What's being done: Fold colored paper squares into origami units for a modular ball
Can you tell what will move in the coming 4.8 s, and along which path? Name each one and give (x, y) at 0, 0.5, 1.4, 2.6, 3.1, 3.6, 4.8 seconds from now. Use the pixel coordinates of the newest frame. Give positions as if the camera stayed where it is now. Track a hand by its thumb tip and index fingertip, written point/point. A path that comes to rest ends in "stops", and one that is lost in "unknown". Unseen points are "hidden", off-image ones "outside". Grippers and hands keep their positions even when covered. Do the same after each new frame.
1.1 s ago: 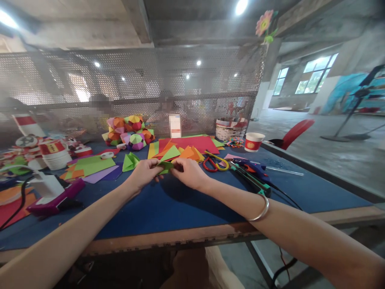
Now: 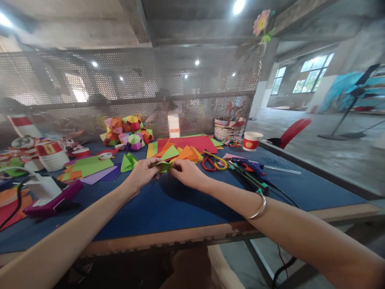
small green origami unit: (164, 167) (162, 166) (164, 167) (166, 165) (166, 165) (167, 162) (167, 159)
left hand: (171, 167)/(167, 167) (170, 169)/(163, 169) (165, 172)/(163, 176) (169, 171)/(164, 176) (168, 169)/(165, 174) (169, 167)/(160, 173) (162, 166)/(157, 172)
right hand: (170, 170)/(171, 176) (168, 170)/(169, 174) (171, 170)/(170, 173) (168, 168)/(168, 171) (169, 169)/(167, 173) (173, 167)/(175, 170) (176, 164)/(176, 166)

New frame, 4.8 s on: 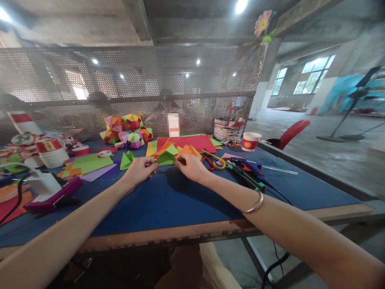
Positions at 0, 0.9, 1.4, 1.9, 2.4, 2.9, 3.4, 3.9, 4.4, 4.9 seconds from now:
small green origami unit: (165, 159) (163, 162) (165, 165) (164, 166) (166, 161) (164, 160) (163, 166) (163, 168) (167, 165) (168, 165)
left hand: (160, 166)/(155, 172) (169, 167)/(164, 169) (167, 173)/(164, 174) (157, 176)/(162, 176) (157, 166)/(155, 175) (162, 162)/(157, 173) (166, 169)/(163, 172) (164, 169)/(160, 176) (161, 169)/(157, 176) (159, 169)/(158, 173)
right hand: (174, 164)/(175, 167) (170, 167)/(170, 171) (169, 173)/(171, 175) (171, 174)/(171, 175) (173, 167)/(173, 171) (170, 164)/(172, 172) (168, 171)/(168, 177) (170, 169)/(173, 175) (173, 167)/(176, 172) (174, 167)/(177, 173)

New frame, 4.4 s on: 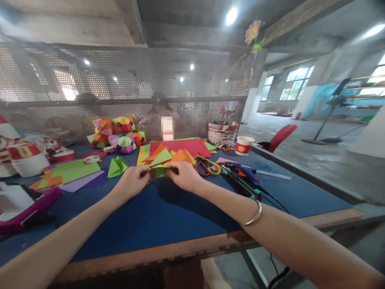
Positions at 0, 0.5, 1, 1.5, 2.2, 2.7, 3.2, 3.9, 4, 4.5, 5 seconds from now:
small green origami unit: (159, 170) (161, 171) (118, 165) (121, 165) (121, 165) (121, 165) (121, 165) hidden hidden hidden hidden
creased green paper square: (162, 157) (162, 157) (162, 157) (162, 157) (162, 157) (166, 155) (162, 149) (163, 155) (164, 156) (158, 160) (159, 165)
left hand: (154, 174)/(150, 181) (152, 174)/(151, 178) (118, 157)/(115, 161) (122, 163)/(113, 155) (140, 165)/(142, 155) (163, 162)/(163, 158) (155, 152)/(153, 157) (157, 157)/(154, 161) (160, 156)/(154, 162) (155, 153)/(150, 156) (166, 166)/(162, 164)
right hand: (167, 171)/(170, 177) (169, 172)/(171, 178) (163, 172)/(165, 177) (166, 170)/(165, 175) (169, 169)/(167, 173) (170, 169)/(168, 173) (169, 165)/(169, 172) (174, 153)/(169, 167) (176, 151)/(169, 169) (170, 167)/(166, 166) (164, 168)/(165, 165)

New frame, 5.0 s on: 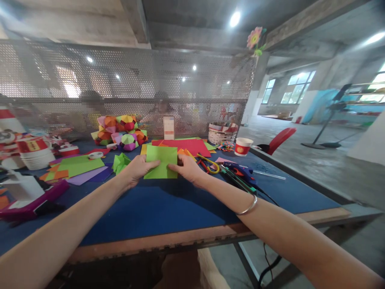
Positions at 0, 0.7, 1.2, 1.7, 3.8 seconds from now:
creased green paper square: (161, 162) (161, 167) (158, 162) (156, 167) (158, 150)
left hand: (168, 163)/(164, 162) (162, 163)/(162, 158) (158, 161)/(160, 156) (159, 164)/(160, 160) (156, 149)/(158, 156)
right hand: (166, 166)/(166, 163) (173, 162)/(170, 149) (167, 169)/(159, 165) (165, 172)/(158, 171) unknown

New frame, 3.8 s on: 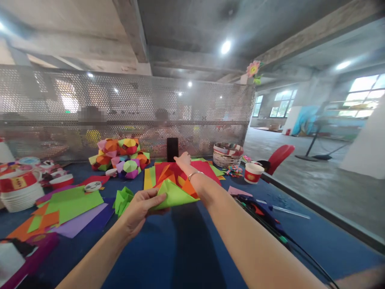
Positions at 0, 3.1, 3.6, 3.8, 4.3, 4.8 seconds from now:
creased green paper square: (173, 195) (173, 196) (170, 201) (175, 207) (178, 210) (179, 200)
left hand: (170, 193)/(170, 197) (173, 194)/(171, 199) (176, 203)/(171, 204) (180, 209)/(175, 209) (185, 216)/(176, 211) (182, 208)/(173, 209)

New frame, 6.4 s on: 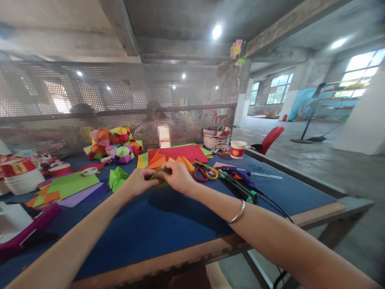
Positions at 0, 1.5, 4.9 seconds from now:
creased green paper square: (159, 177) (152, 164) (151, 168)
left hand: (164, 182)/(160, 183) (157, 166)/(151, 166) (158, 168)/(152, 169)
right hand: (154, 174)/(161, 178) (156, 163)/(161, 168) unknown

